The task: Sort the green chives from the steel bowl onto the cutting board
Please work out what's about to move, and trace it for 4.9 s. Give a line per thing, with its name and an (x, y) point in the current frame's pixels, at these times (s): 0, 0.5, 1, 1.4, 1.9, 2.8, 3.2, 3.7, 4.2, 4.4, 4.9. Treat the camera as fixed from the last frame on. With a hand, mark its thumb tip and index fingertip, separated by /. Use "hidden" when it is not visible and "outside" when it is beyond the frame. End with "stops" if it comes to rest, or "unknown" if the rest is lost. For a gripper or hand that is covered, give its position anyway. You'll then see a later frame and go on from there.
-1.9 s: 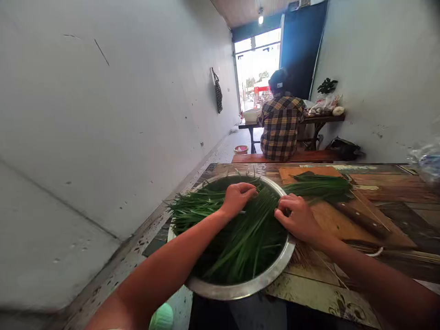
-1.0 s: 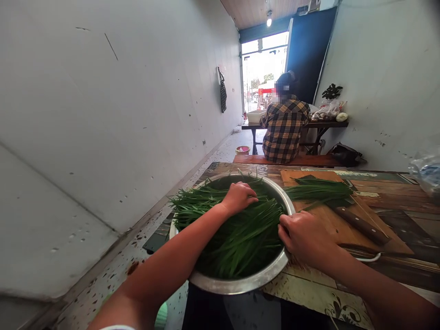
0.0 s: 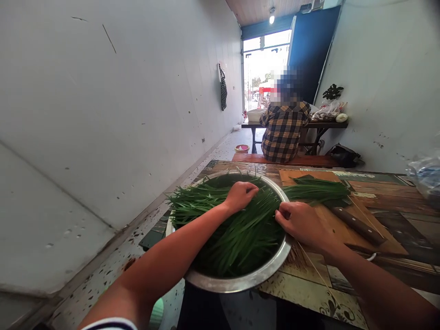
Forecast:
left hand: (258, 190)/(260, 192) (258, 190)/(262, 192) (250, 185)/(252, 187) (250, 193)/(251, 194) (258, 190)/(259, 194) (258, 192)/(262, 193) (259, 194)/(264, 194) (252, 194)/(252, 194) (253, 199)/(254, 198) (252, 190)/(253, 192) (253, 188)/(256, 191)
right hand: (279, 210)/(285, 222) (279, 211)/(285, 222) (279, 215)/(285, 225) (279, 218)/(285, 228) (279, 216)/(285, 227) (280, 216)/(285, 225) (279, 215)/(285, 226) (280, 222)/(287, 233) (280, 223)/(288, 234) (281, 223)/(288, 234) (280, 215)/(285, 225)

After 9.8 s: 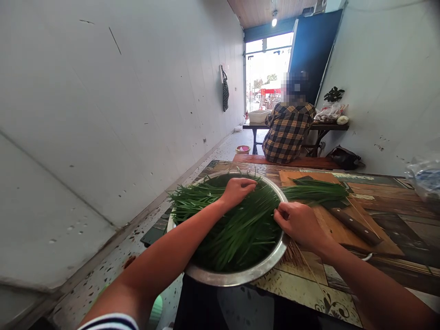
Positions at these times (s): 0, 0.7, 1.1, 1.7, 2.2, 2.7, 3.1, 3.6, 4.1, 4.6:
bunch of green chives on a skewer: (253, 217) (254, 217) (254, 217) (253, 215) (276, 178) (266, 208) (262, 212) stops
left hand: (256, 185)/(258, 184) (257, 188)/(260, 187) (258, 189)/(261, 187) (247, 183)/(256, 183) (266, 204)/(265, 211) (220, 199)/(216, 195) (245, 191)/(249, 193) (250, 190)/(253, 191) (250, 183)/(254, 181) (255, 178)/(255, 181)
right hand: (277, 210)/(284, 221) (277, 210)/(285, 222) (277, 210)/(285, 222) (277, 212)/(285, 224) (307, 180)/(305, 184) (286, 193)/(289, 203) (282, 197)/(283, 202) (281, 197)/(285, 203) (281, 197)/(280, 201) (280, 197)/(279, 201)

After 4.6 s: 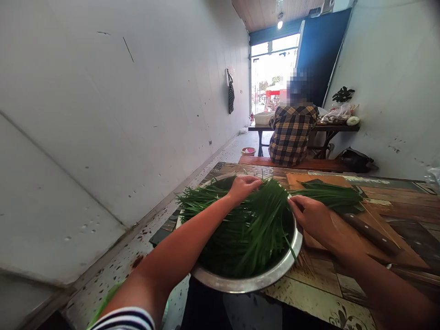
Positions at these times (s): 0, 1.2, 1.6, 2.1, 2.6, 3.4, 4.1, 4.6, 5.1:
left hand: (262, 181)/(262, 184) (265, 180)/(264, 181) (265, 182)/(265, 181) (257, 176)/(259, 180) (253, 195)/(255, 195) (254, 185)/(254, 184) (258, 188)/(255, 186) (258, 182)/(259, 181) (261, 178)/(260, 181)

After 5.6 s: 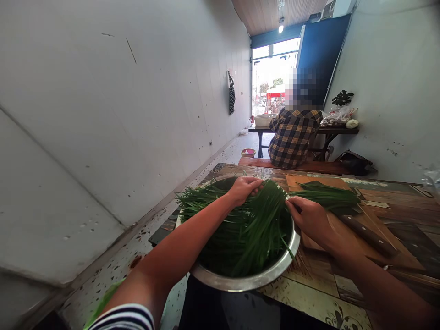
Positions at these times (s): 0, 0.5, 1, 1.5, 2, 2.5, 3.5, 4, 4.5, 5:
bunch of green chives on a skewer: (266, 215) (266, 216) (266, 216) (266, 216) (266, 216) (267, 214) (265, 214) (268, 216) (283, 181) (272, 228)
left hand: (265, 180)/(264, 184) (265, 180)/(264, 183) (266, 184)/(265, 183) (265, 183)/(265, 182) (267, 184)/(266, 182) (268, 180)/(269, 181) (268, 180)/(267, 181) (275, 185)/(276, 187) (255, 201)/(252, 204) (255, 198)/(256, 199)
right hand: (287, 203)/(284, 205) (288, 203)/(286, 207) (288, 203)/(287, 208) (288, 203)/(286, 207) (288, 202)/(288, 209) (288, 202)/(290, 210) (288, 203)/(281, 200) (288, 203)/(282, 203) (323, 186)/(320, 181) (287, 199)/(284, 205)

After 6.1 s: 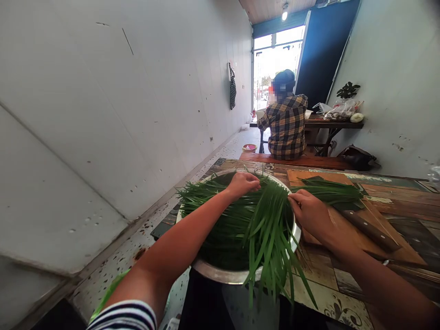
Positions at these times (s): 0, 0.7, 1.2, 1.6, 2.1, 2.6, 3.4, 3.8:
left hand: (260, 183)/(260, 184) (260, 182)/(260, 182) (261, 183)/(261, 182) (261, 182)/(261, 182) (264, 185)/(267, 183) (255, 193)/(255, 192) (258, 182)/(260, 182) (255, 181)/(257, 180)

